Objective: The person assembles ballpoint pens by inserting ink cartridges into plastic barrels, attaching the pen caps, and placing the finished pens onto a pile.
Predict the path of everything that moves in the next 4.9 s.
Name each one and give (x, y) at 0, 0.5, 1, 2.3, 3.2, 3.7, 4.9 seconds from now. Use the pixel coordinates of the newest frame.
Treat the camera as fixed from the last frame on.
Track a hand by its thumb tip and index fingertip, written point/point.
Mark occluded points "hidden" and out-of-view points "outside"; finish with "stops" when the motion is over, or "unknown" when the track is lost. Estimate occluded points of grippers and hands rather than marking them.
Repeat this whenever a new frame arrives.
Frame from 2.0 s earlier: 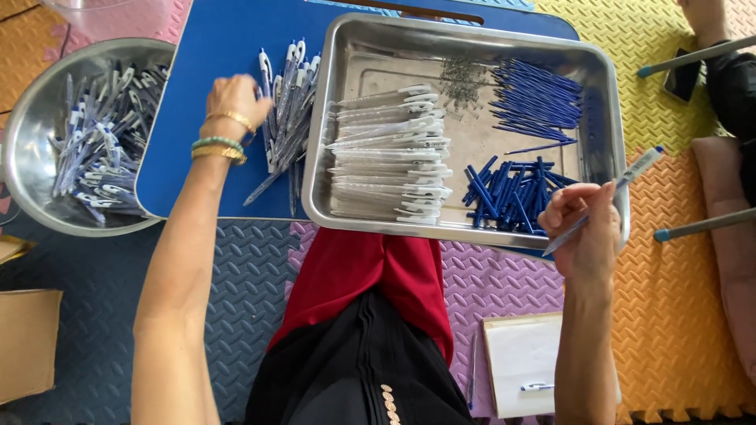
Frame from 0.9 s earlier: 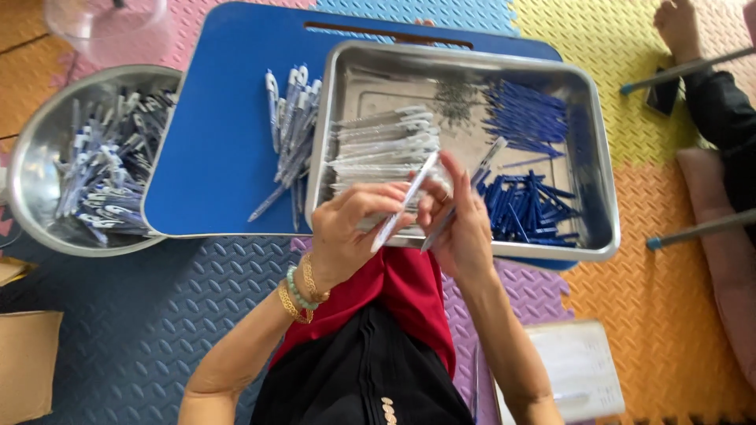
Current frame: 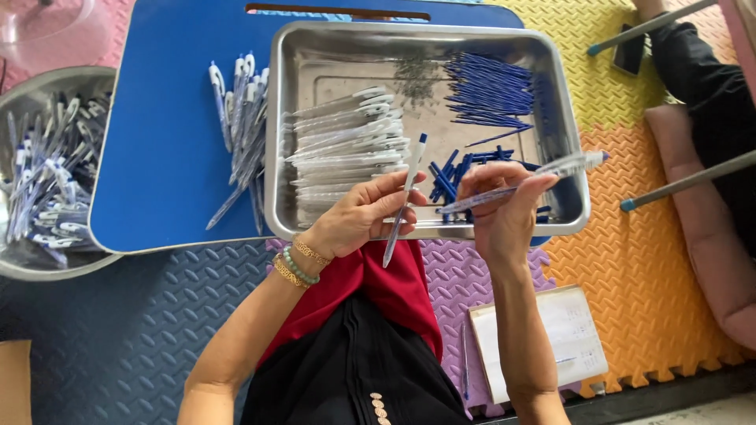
blue and white ballpoint pen: (526, 183) (491, 189) (491, 191) (571, 97) (514, 145) (559, 113) (523, 123)
clear pen with white clip: (405, 201) (399, 203) (400, 207) (410, 204) (460, 139) (406, 65) (344, 106)
thin blue ink cartridge: hidden hidden hidden hidden (479, 160) (499, 138) (486, 138)
left hand: (406, 194)/(422, 177) (398, 199)/(417, 181) (400, 203)/(418, 179) (412, 198)/(430, 183) (453, 148)/(444, 127) (422, 85)/(409, 71) (364, 142)/(365, 120)
right hand: (549, 181)/(479, 169) (427, 190)/(442, 182) (429, 186)/(440, 180) (560, 106)/(531, 122) (491, 141)/(471, 142) (517, 128)/(512, 125) (514, 127)/(514, 123)

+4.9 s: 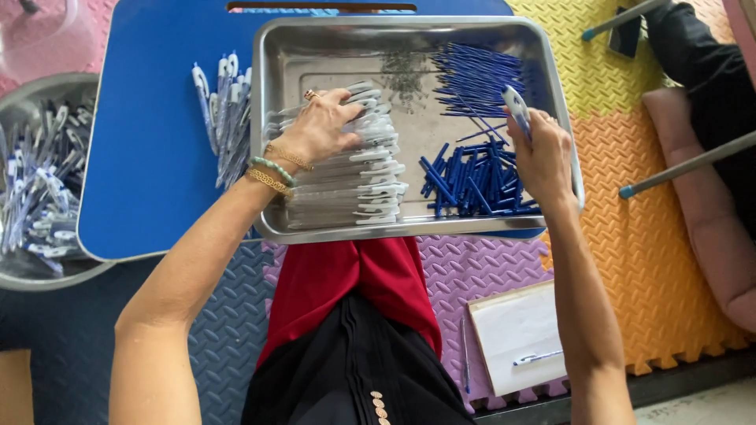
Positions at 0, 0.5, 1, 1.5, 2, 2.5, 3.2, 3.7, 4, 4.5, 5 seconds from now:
blue and white ballpoint pen: (520, 116) (520, 139) (520, 143) (561, 176) (455, 171) (438, 177) (433, 214) (464, 165) (461, 135) (570, 81) (539, 125)
clear pen with white clip: (204, 106) (211, 106) (216, 106) (189, 75) (334, 187) (347, 197) (355, 199) (369, 209) (374, 212) (375, 235) (387, 217)
blue pen plunger: hidden hidden hidden hidden (329, 118) (353, 131) (365, 135) (402, 149) (411, 152) (509, 114) hidden
left hand: (359, 140)/(360, 117) (229, 90)/(220, 65) (221, 109)/(215, 111) (204, 83)/(198, 66) (341, 186)/(351, 163) (352, 195)/(368, 172) (363, 201)/(367, 167) (375, 208)/(390, 179) (379, 208)/(400, 185) (385, 230)/(406, 222) (399, 215)/(422, 188)
right hand: (510, 120)/(511, 116) (502, 130)/(496, 128) (499, 132)/(494, 129) (546, 158)/(501, 158) (381, 176)/(388, 168) (372, 177)/(375, 168) (369, 189)/(373, 190) (428, 146)/(410, 137) (418, 153)/(399, 147) (537, 83)/(526, 96) (511, 139)/(502, 140)

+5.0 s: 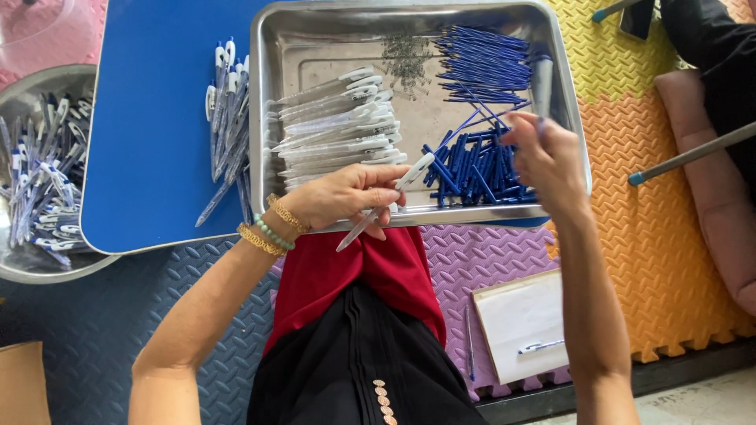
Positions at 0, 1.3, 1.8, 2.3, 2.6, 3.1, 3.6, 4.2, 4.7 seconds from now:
blue and white ballpoint pen: (541, 104) (566, 49) (570, 95) (570, 99) (563, 103) (573, 115) (465, 141) (470, 152) (473, 162)
clear pen with white clip: (385, 202) hidden (331, 82) stops
clear pen with white clip: hidden hidden hidden hidden hidden (182, 53) (362, 157) (380, 170) (382, 178)
blue pen plunger: hidden hidden hidden hidden hidden hidden (360, 86) (385, 107) (392, 113)
right hand: (512, 120)/(503, 121) (546, 50)/(543, 49) (549, 88)/(539, 90) (552, 91)/(540, 94) (548, 91)/(537, 95) (583, 94)/(536, 115) (407, 149)/(415, 142) (413, 152)/(416, 143) (403, 160)/(411, 154)

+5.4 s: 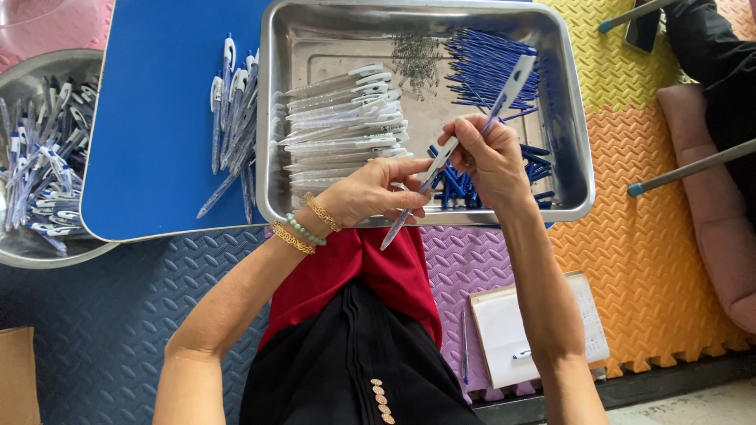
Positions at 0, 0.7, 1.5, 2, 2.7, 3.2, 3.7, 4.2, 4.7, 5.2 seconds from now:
blue and white ballpoint pen: (499, 109) (510, 120) (518, 69) (467, 73) (536, 68) (535, 68) (545, 59) (477, 88) (481, 82) (469, 82)
clear pen with white clip: (419, 192) (406, 198) (437, 63) (423, 54) (403, 42) (437, 68) (400, 65) (330, 73) (333, 82) (333, 82)
thin blue ink cartridge: hidden hidden hidden (438, 64) (472, 74) (482, 82) hidden hidden hidden hidden
left hand: (425, 205)/(437, 161) (409, 207)/(424, 167) (448, 49)/(443, 59) unknown
right hand: (459, 119)/(447, 129) (503, 140)/(508, 151) (494, 72)/(477, 82) (442, 59)/(439, 65) (505, 62)/(506, 63) (504, 64)/(505, 66) (529, 61)/(526, 65) (484, 92)/(493, 101) (484, 93)/(497, 102) (469, 95)/(481, 108)

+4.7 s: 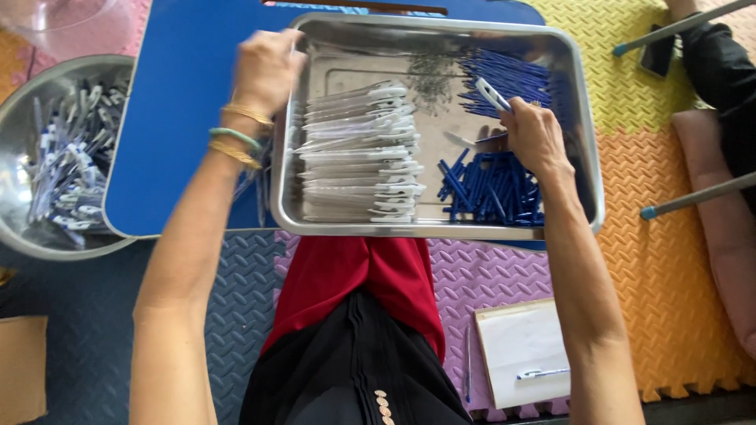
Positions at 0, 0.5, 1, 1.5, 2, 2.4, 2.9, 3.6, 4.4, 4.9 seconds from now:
blue and white ballpoint pen: (499, 102) (487, 102) (573, 154) (441, 191) (449, 200) (427, 264) (429, 151) (507, 87) (510, 101) (564, 129)
clear pen with white clip: (237, 125) (233, 122) (202, 114) (328, 216) (348, 223) (353, 228) (342, 241) (345, 238) (366, 231) (405, 177)
blue pen plunger: hidden hidden (176, 41) (344, 139) (364, 157) (369, 156) (407, 146) (458, 133) (461, 144) hidden
thin blue ink cartridge: hidden hidden hidden hidden hidden hidden hidden (414, 172) (417, 185) (459, 139)
left hand: (297, 56)/(304, 40) (251, 118)/(225, 94) (213, 97)/(210, 76) (340, 208)/(349, 173) (359, 223)/(368, 186) (369, 216)/(374, 184) (364, 226)/(378, 187) (364, 235)/(376, 193) (392, 212)/(414, 179) (433, 159)/(458, 135)
right hand: (502, 112)/(515, 122) (487, 115)/(499, 127) (577, 145)/(518, 150) (388, 192)/(398, 186) (384, 201)/(396, 195) (370, 221)/(383, 228) (399, 174)/(383, 176) (486, 101)/(479, 108) (493, 114)/(489, 119) (525, 145)/(528, 136)

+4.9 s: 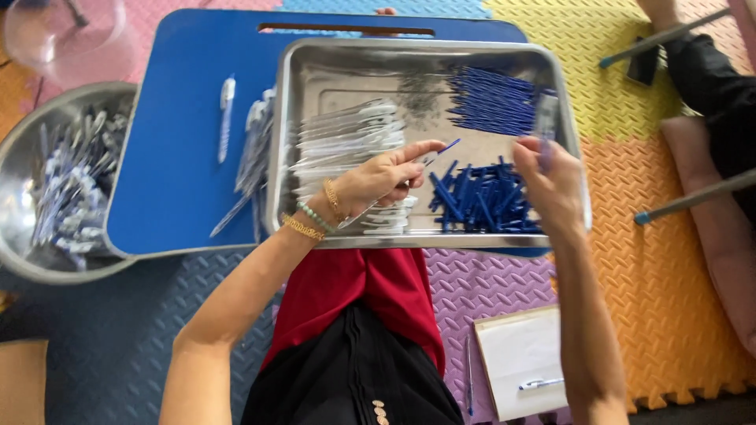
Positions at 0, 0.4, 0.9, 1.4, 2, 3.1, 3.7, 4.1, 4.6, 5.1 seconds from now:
blue and white ballpoint pen: (545, 136) (530, 100) (557, 85) (413, 285) (377, 274) (378, 285) (458, 197) (436, 192) (441, 194) (467, 232)
clear pen with white clip: (392, 187) (382, 188) (347, 131) (388, 82) (366, 111) (334, 112) stops
clear pen with white clip: (226, 118) (226, 118) (226, 118) (226, 118) (226, 118) (209, 115) (340, 193) (356, 201) stops
thin blue ink cartridge: (444, 149) (464, 143) (502, 110) hidden hidden hidden hidden hidden hidden hidden
left hand: (420, 169)/(443, 145) (413, 171)/(433, 148) (384, 132)/(384, 149) (406, 88)/(395, 91) (381, 110)/(373, 119) (218, 136)/(211, 112) (341, 200)/(352, 168) (357, 210)/(366, 174) (361, 214)/(368, 178) (361, 211)/(371, 179)
right hand: (508, 152)/(512, 144) (504, 114)/(498, 128) (539, 86)/(538, 89) (411, 299)/(408, 290) (375, 279)/(388, 285) (372, 292)/(386, 297) (384, 193)/(393, 186) (372, 188)/(383, 181) (371, 192)/(379, 185) (404, 185)/(396, 189)

